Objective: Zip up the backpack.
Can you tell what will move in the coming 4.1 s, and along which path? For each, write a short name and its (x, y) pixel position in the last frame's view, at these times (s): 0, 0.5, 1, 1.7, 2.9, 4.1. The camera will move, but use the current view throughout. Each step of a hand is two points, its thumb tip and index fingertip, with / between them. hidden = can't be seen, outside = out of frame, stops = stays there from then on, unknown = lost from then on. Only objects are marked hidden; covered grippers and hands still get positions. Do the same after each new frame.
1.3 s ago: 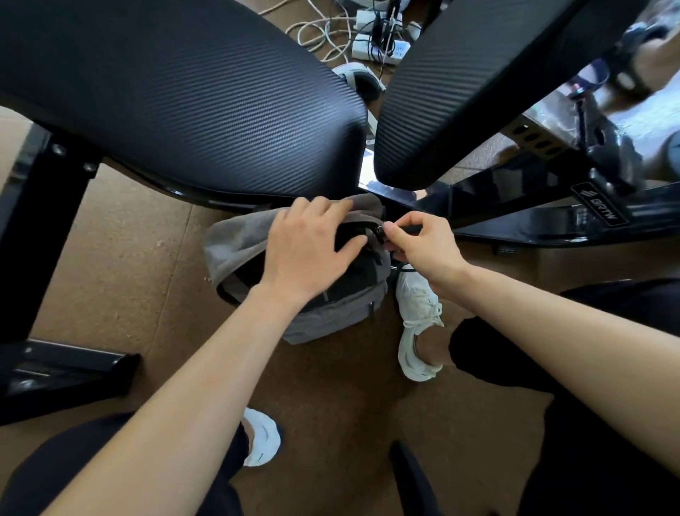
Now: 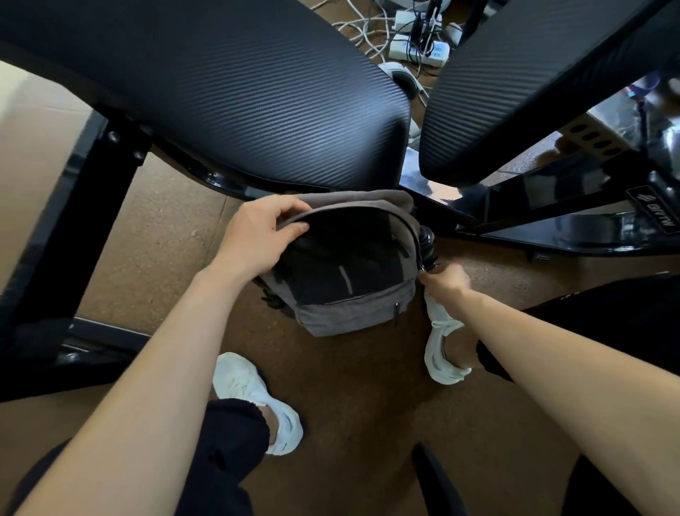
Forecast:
left hand: (305, 226)/(312, 209) (288, 230)/(280, 224) (332, 224)/(326, 202) (341, 214)/(337, 200) (281, 270)/(285, 282) (299, 276)/(279, 263)
right hand: (417, 271)/(425, 282) (408, 249)/(405, 247) (392, 239)/(389, 242) (423, 241)/(413, 242) (286, 231)/(287, 224) (400, 226)/(424, 227)

